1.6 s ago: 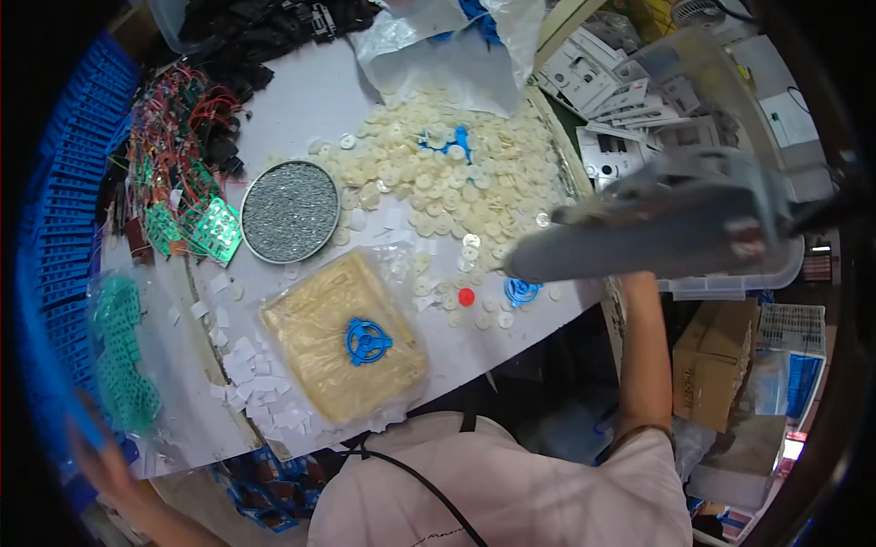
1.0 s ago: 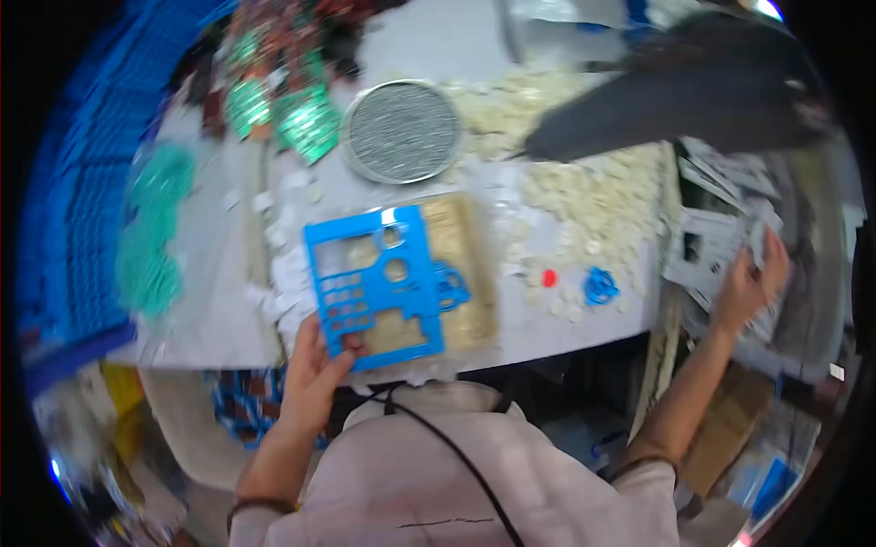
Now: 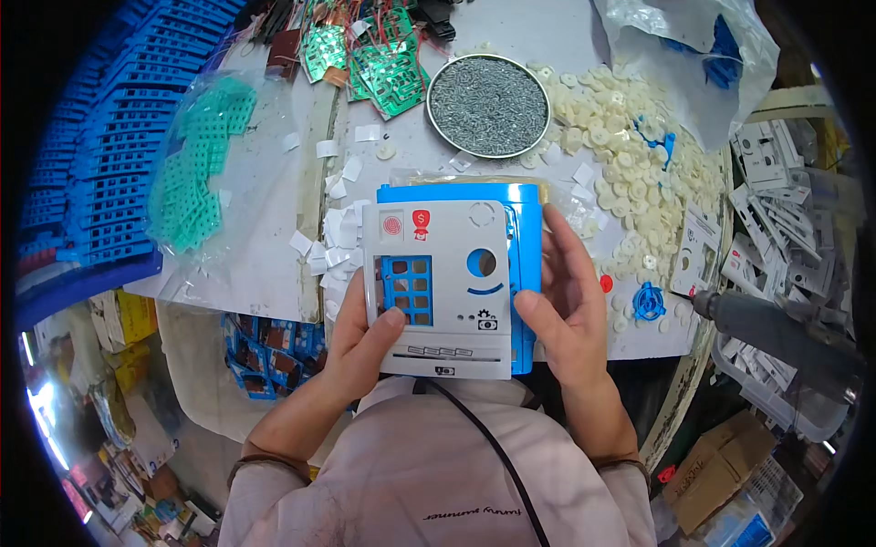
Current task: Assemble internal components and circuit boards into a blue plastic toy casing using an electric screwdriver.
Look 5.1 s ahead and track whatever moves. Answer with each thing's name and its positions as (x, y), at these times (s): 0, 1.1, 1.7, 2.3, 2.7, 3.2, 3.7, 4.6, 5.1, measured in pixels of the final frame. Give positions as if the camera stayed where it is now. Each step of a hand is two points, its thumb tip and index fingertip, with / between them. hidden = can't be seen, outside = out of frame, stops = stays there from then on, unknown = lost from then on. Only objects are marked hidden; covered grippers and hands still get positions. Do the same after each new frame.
blue plastic toy casing: (465, 273) (452, 272) (442, 270) (409, 286) (285, 248) (359, 255) (394, 271) (437, 284) (442, 277)
white printed faceplate: (441, 289) (427, 292) (414, 297) (385, 316) (259, 288) (334, 289) (372, 300) (424, 307) (434, 306)
left hand: (395, 312)/(398, 257) (372, 308)/(337, 223) (359, 308)/(327, 228) (350, 315)/(326, 241) (236, 298)/(235, 239) (298, 295)/(298, 234) (337, 300)/(327, 238) (419, 392)/(422, 291) (426, 394)/(451, 303)
right hand: (521, 290)/(547, 209) (504, 266)/(480, 225) (455, 310)/(463, 226) (430, 330)/(431, 232) (514, 290)/(514, 259) (520, 260)/(526, 252) (520, 261)/(521, 234) (501, 299)/(479, 258) (507, 295)/(483, 254)

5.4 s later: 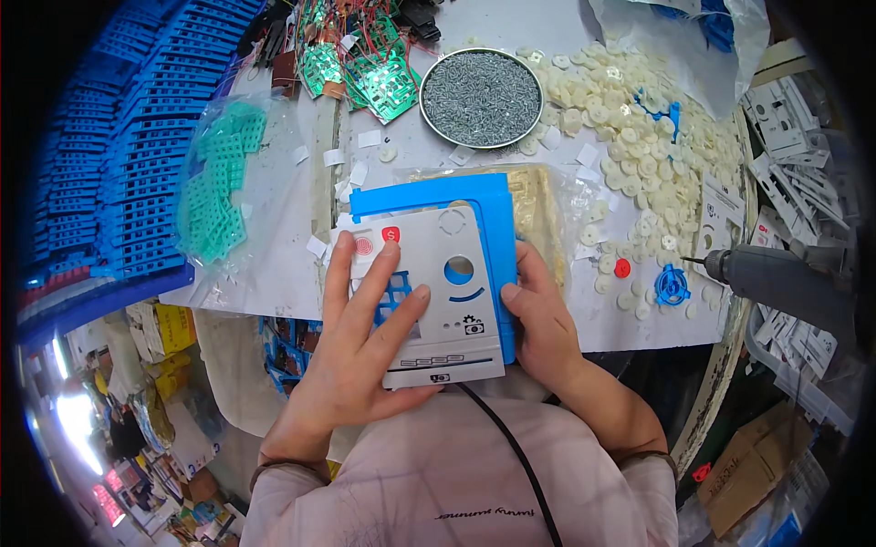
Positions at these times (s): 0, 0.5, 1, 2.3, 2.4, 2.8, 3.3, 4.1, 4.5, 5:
blue plastic toy casing: (441, 271) (434, 276) (431, 274) (444, 259) (441, 263) (448, 267) (443, 244) (414, 230) (464, 263) (466, 240)
white printed faceplate: (427, 295) (419, 301) (407, 302) (435, 276) (432, 283) (437, 287) (434, 254) (410, 244) (460, 286) (460, 263)
left hand: (430, 381)/(428, 292) (425, 380)/(418, 297) (426, 380)/(405, 295) (358, 267)/(372, 236) (350, 260)/(371, 242) (347, 232)/(380, 243) (358, 278)/(387, 280) (335, 291)/(369, 251) (405, 333)/(414, 290) (376, 204)/(389, 234)
right hand: (503, 288)/(482, 247) (485, 295)/(466, 259) (478, 299)/(458, 271) (490, 316)/(493, 240) (487, 332)/(492, 248) (488, 332)/(495, 254) (484, 349)/(486, 253) (490, 323)/(488, 259) (531, 209)/(523, 185) (542, 196)/(532, 187)

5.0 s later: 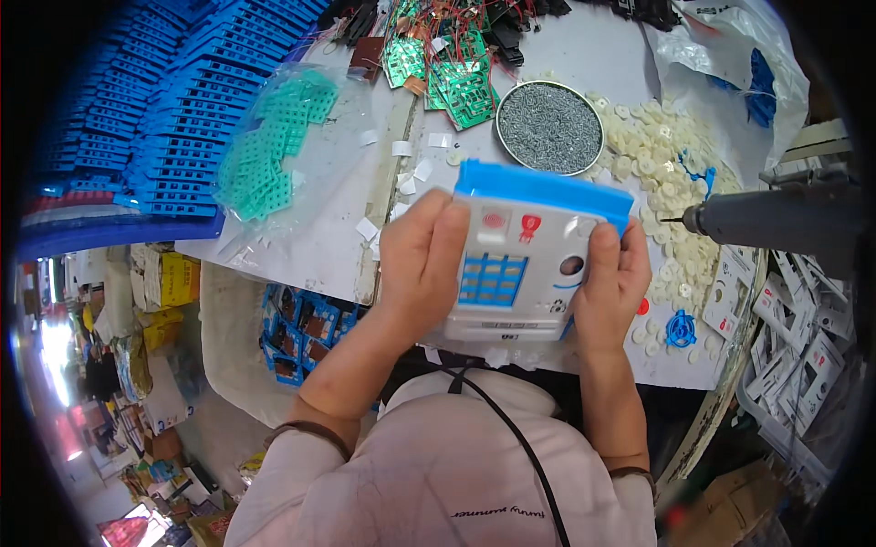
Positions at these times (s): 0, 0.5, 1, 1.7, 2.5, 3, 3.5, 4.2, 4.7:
blue plastic toy casing: (530, 250) (543, 230) (521, 212) (530, 267) (549, 257) (546, 244) (534, 256) stops
white printed faceplate: (520, 269) (532, 242) (513, 228) (526, 269) (545, 257) (543, 243) (530, 253) stops
left hand: (459, 198)/(458, 230) (447, 227)/(447, 256) (468, 228)/(448, 229) (436, 257)/(451, 221) (481, 300)/(478, 229) (481, 288)/(481, 217) (468, 302)/(466, 233) (505, 305)/(533, 271) (526, 293)/(538, 256)
right hand: (602, 226)/(591, 218) (615, 211)/(598, 201) (567, 257)/(571, 242) (618, 277)/(634, 239) (576, 297)/(593, 259) (579, 285)/(591, 246) (566, 291)/(580, 252) (565, 295)/(571, 262) (605, 208)/(608, 193)

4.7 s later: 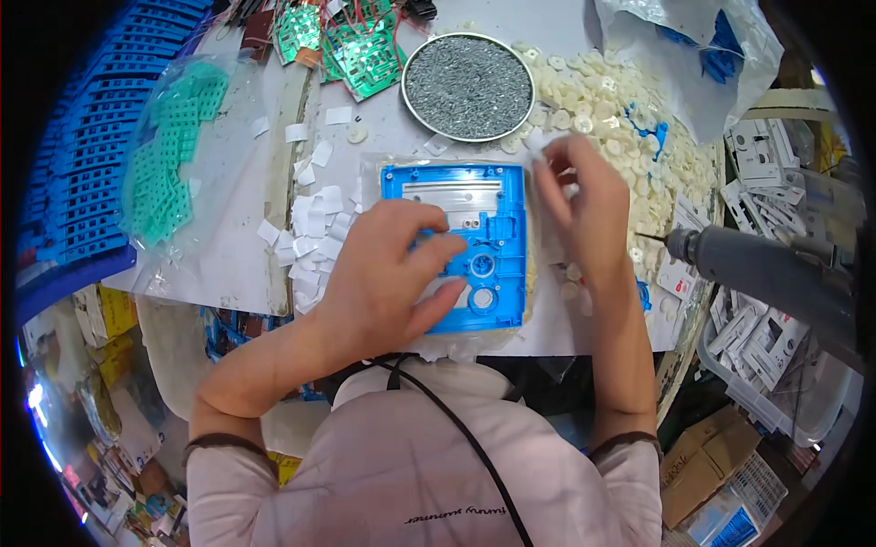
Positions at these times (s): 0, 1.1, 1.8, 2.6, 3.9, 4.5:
small cream plastic gear: (558, 161) (479, 266) stops
gray electric screwdriver: (766, 273) (766, 273) (766, 273) (734, 271) (702, 348) (698, 344)
left hand: (451, 285)/(461, 242) (455, 288)/(477, 270) (482, 130)/(489, 111) (482, 119)/(490, 105) (463, 329)/(475, 282) (477, 336)/(483, 273)
right hand: (539, 172)/(542, 156) (498, 270)/(515, 276) (795, 395)/(816, 348) (701, 282)/(734, 125) (659, 397)/(702, 252) (650, 390)/(693, 240)

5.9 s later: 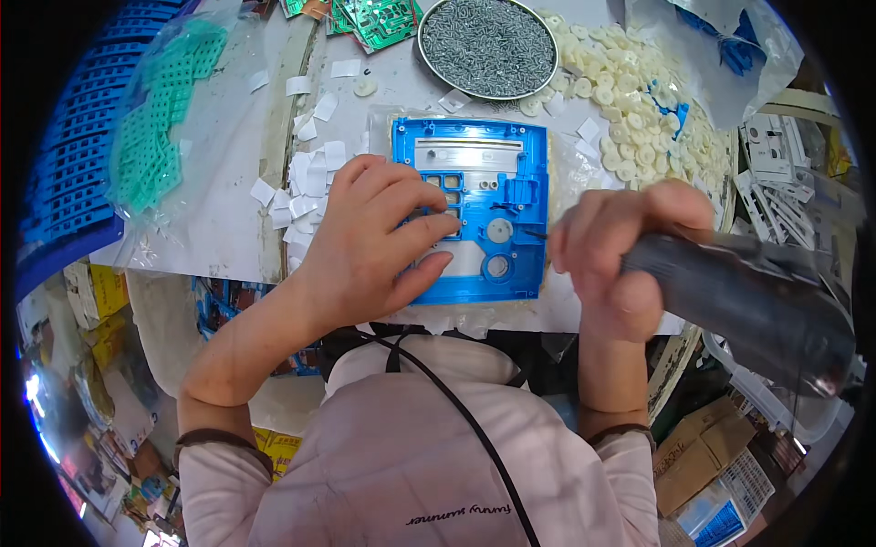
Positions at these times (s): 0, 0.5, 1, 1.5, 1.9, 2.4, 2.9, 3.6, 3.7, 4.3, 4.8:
gray electric screwdriver: (719, 290) (678, 279) (693, 265) (676, 109) (657, 84) (692, 274) (690, 275) (690, 270) (679, 274) (733, 275) (759, 149)
left hand: (428, 258)/(453, 228) (451, 276)/(468, 254) (448, 271)/(465, 255) (602, 194)/outside (766, 192)/(758, 28) (465, 282)/(482, 245) (477, 299)/(488, 256) (482, 296)/(483, 262) (479, 293)/(484, 259) (476, 285)/(488, 252) (469, 277)/(472, 260)
right hand: (624, 303)/(653, 156) (531, 253)/(565, 174) (543, 243)/(590, 127) (547, 106)/(599, 37) (554, 68)/(576, 53) (563, 259)/(603, 172) (542, 262)/(580, 182) (531, 244)/(570, 191) (520, 245)/(566, 195) (603, 266)/(657, 127) (517, 230)/(527, 225)

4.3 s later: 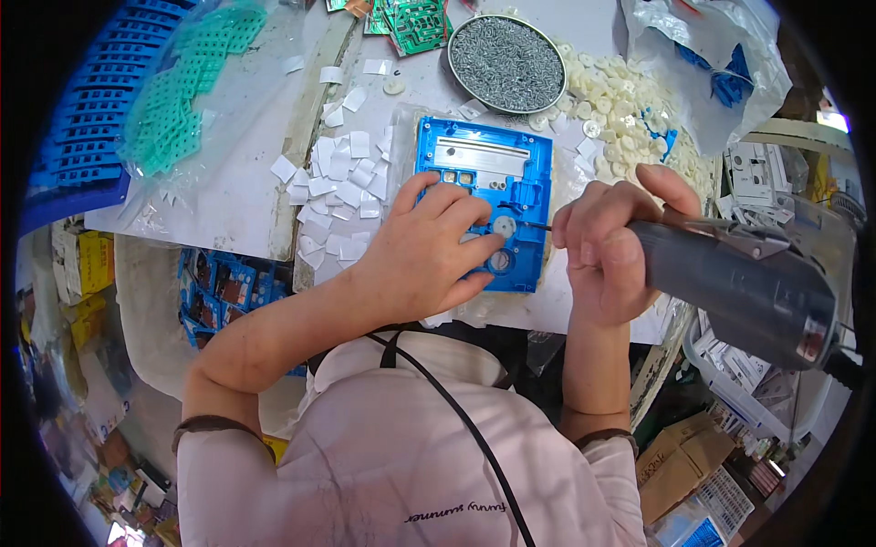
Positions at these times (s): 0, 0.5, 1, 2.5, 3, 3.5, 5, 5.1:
blue plastic toy casing: (479, 202) (479, 202) (479, 202) (479, 202) (483, 209) (473, 208) (425, 127) (401, 118)
white printed faceplate: (475, 197) (475, 197) (475, 197) (475, 197) (478, 206) (464, 203) (416, 129) (393, 120)
small cream plastic gear: (504, 227) (506, 229) (505, 228) (507, 227) (507, 227) (500, 226) (369, 214) (346, 206)
gray electric screwdriver: (712, 276) (788, 278) stops
left hand: (478, 279)/(493, 248) (472, 271)/(477, 254) (474, 268)/(476, 252) (458, 227)/(465, 195) (419, 210)/(405, 186) (405, 209)/(430, 184) (372, 153)/(380, 126) (345, 144)/(357, 121)
right hand: (606, 242)/(651, 140) (520, 232)/(529, 227) (514, 224)/(527, 224) (549, 238)/(560, 232) (545, 227)/(557, 234) (568, 256)/(540, 188) (510, 253)/(520, 202) (519, 251)/(529, 206)

